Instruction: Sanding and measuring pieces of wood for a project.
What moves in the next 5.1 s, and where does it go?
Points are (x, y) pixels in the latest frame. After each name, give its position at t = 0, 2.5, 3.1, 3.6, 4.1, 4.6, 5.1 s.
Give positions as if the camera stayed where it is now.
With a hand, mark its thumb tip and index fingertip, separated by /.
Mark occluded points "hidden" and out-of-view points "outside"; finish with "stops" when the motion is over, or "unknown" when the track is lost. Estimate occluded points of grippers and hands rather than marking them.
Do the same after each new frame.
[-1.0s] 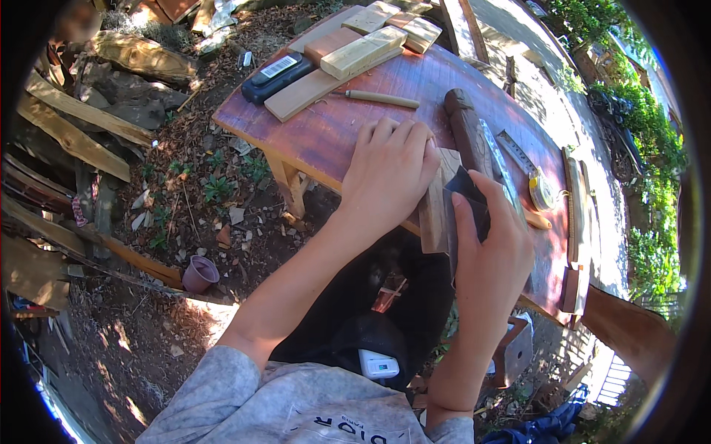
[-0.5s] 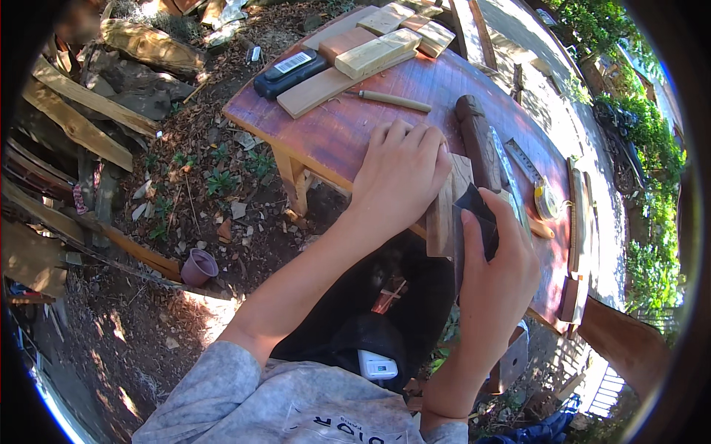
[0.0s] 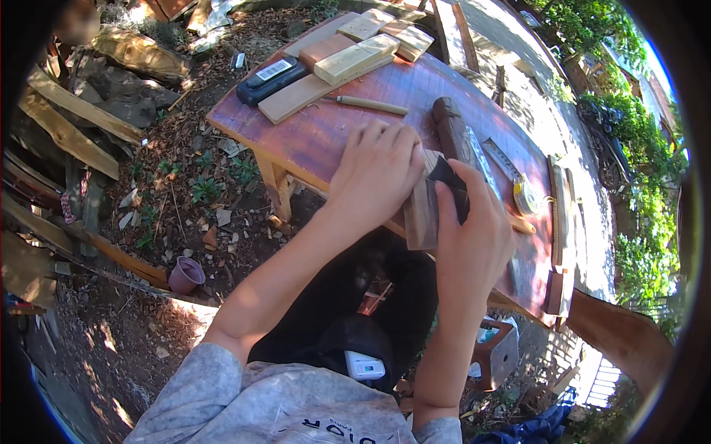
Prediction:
short thick wooden block: (423, 202) (386, 177) (398, 186) (443, 184) (444, 207) (535, 203) (522, 216)
folded black sandpaper: (450, 186) (539, 240) (530, 257) stops
left hand: (424, 154)/(415, 150) (391, 137)/(386, 136) (390, 149)/(389, 142) (404, 151)/(407, 133) (421, 161)/(419, 141) (415, 152)/(416, 137) (412, 153)/(415, 139)
right hand: (452, 188)/(462, 169) (551, 236)/(564, 227) (450, 255)/(500, 224) (475, 201)/(510, 169) (426, 242)/(488, 196) (577, 187)/(610, 156) (539, 205)/(578, 172)

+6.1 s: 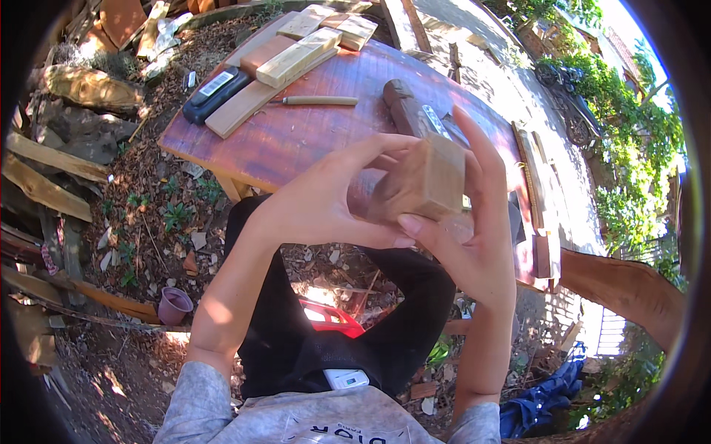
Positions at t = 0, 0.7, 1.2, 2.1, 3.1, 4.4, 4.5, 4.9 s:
short thick wooden block: (420, 183) (394, 32) (403, 54) (417, 81) (408, 97) (411, 106) (410, 106) (397, 109)
paintbrush with orange handle: (460, 188) (460, 188) (460, 188) (460, 188) (467, 189) (440, 156) (440, 160) (436, 140)
steel ruler: (437, 124) (437, 124) (472, 184) (472, 184) (494, 159) stops
left hand: (409, 239)/(419, 144) (400, 3)/(410, 22) (423, 25)/(434, 41) (443, 47)/(447, 67) (442, 67)/(440, 84) (429, 57)/(444, 85) (428, 63)/(441, 87) (409, 72)/(425, 88)
right hand: (408, 220)/(454, 116) (453, 175)/(462, 140) (489, 207)/(491, 185) (492, 211)/(491, 176) (496, 206)/(495, 183) (480, 183)/(488, 166) (477, 191)/(484, 173) (470, 184)/(479, 158)

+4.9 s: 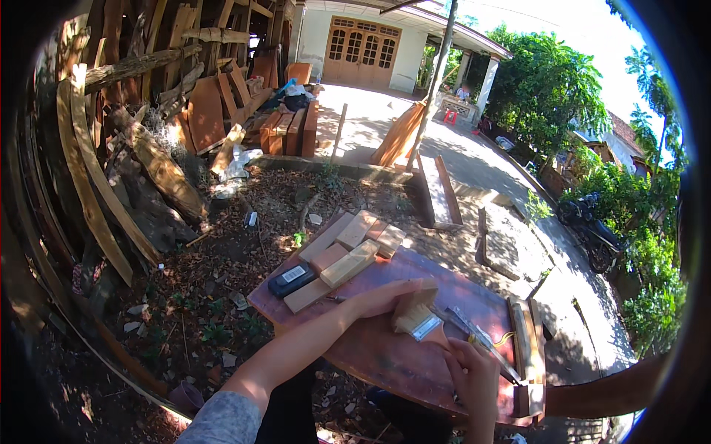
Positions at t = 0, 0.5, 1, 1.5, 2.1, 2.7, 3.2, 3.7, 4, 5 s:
short thick wooden block: (413, 304) (409, 308) (413, 307) (415, 311) (406, 274) (395, 277) (374, 293) (389, 316) (405, 323) (392, 317)
paintbrush with orange handle: (431, 331) (445, 313) (425, 344) (450, 320) (459, 340) (409, 366) (404, 372) (445, 364) (425, 394) (431, 388)
left hand: (422, 280)/(436, 287) (421, 279)/(433, 288) (421, 282)/(432, 290) (429, 282)/(438, 292) (409, 234)/(425, 253) (399, 242)/(410, 255) (374, 255)/(401, 267) (395, 268)/(418, 294) (414, 277)/(430, 300) (393, 282)/(410, 293)
right hand: (453, 357)/(461, 340) (463, 347)/(471, 333) (450, 350)/(455, 342) (459, 355)/(462, 344) (484, 357)/(484, 349) (425, 375)/(426, 369) (425, 389)/(428, 380) (454, 394)/(459, 379) (443, 408)/(444, 403) (460, 380)/(458, 382)

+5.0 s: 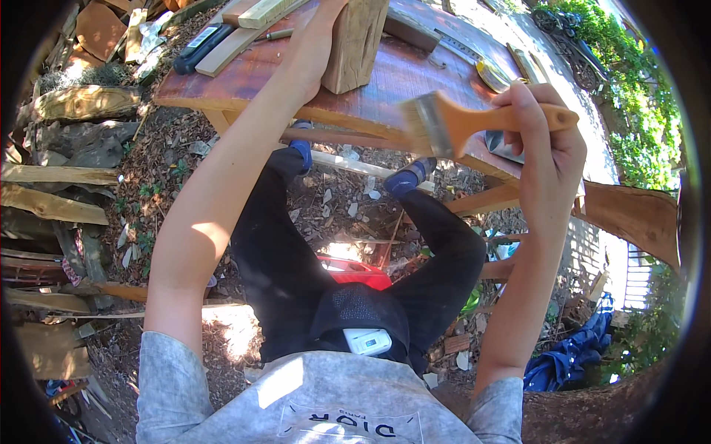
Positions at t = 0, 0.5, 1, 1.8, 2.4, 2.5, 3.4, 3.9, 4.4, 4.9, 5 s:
short thick wooden block: (355, 42) (353, 42) (351, 41) (344, 35) (343, 43) (353, 43) (384, 17) (378, 14) outside outside outside
paintbrush with orange handle: (453, 123) (463, 121) (455, 94) (409, 77) stops
left hand: outside/(371, 10) outside outside/(384, 12) outside/(391, 16) outside/(388, 31) (385, 5)/(399, 30) (364, 23)/(367, 35) (375, 64)/(343, 11) (320, 14)/outside outside outside
right hand: (502, 94)/(495, 105) (494, 107)/(497, 107) (482, 96)/(481, 90) (428, 114)/(421, 60) (384, 76)/outside (382, 83)/(397, 4) (382, 41)/(398, 1) (388, 26)/(388, 8) (384, 35)/(393, 1) (380, 31)/outside (382, 31)/outside

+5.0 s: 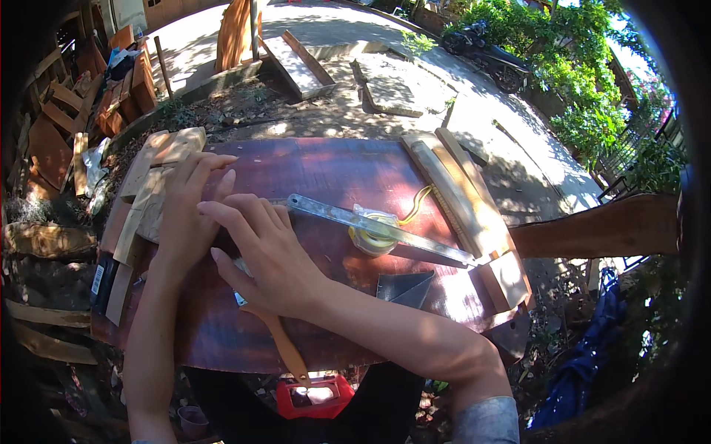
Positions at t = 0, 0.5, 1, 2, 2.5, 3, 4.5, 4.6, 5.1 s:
steel ruler: (383, 230) (383, 230) (383, 230) (383, 230) (351, 203) (352, 217) stops
long pale wooden slat: (444, 195) (444, 195) (437, 171) (206, 189) (206, 184) (197, 184) (203, 177) (208, 177) (213, 175)
dark brown wooden club: (261, 219) (261, 219) (261, 219) (261, 219) (261, 219) (261, 219) (305, 209) (308, 207) (54, 288)
left hand: (229, 178)/(230, 161) (252, 202)/(247, 187) (267, 211)/(259, 192) (208, 163)/(235, 156) (202, 159)/(229, 157) (191, 156)/(222, 154) (216, 149)/(231, 152) (223, 147)/(234, 152) (246, 143)/(256, 156)
right hand: (223, 255)/(208, 202) (408, 152)/(431, 143) (434, 185)/(460, 166) (336, 231)/(352, 187) (333, 219)/(342, 191) (327, 189)/(334, 174) (328, 194)/(345, 160) (320, 174)/(341, 144) (74, 296)/(36, 273)

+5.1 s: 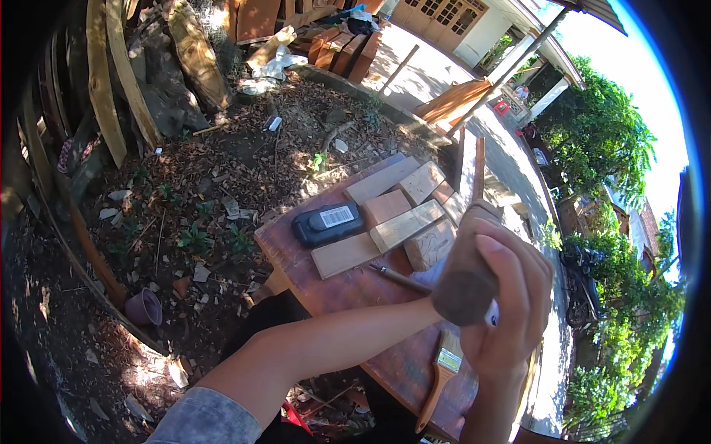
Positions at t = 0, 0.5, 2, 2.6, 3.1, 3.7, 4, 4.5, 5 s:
folded black sandpaper: (487, 410) (487, 410) (487, 410) (487, 410) (487, 410) (491, 403) (515, 403) stops
paintbrush with orange handle: (446, 371) (446, 371) (446, 371) (446, 371) (446, 371) (446, 371) (446, 371) (457, 365) (528, 368)
long pale wooden slat: (492, 274) (498, 279) (514, 281) (485, 269) (480, 265) (474, 259) (477, 259) (474, 258) (480, 264)
dark brown wooden club: (471, 264) (401, 214) (413, 202) stops
thin wooden-handled carving tool: (402, 280) (402, 280) hidden (362, 234) (369, 253) stops
left hand: (505, 269)/(496, 276) (518, 273)/(494, 281) (543, 275)/(529, 278) (507, 264)/(495, 270) (503, 253)/(489, 258) (493, 239)/(483, 250) (497, 242)/(485, 250) (492, 239)/(481, 246) (503, 246)/(489, 253)
right hand: (454, 281)/(487, 236) (407, 235)/(397, 201) (347, 282)/(343, 275) (308, 270)/(311, 268) (445, 341)/(455, 321) (481, 418)/(507, 401) (506, 415)/(531, 402) (434, 397)/(472, 367) (520, 378)/(543, 361)

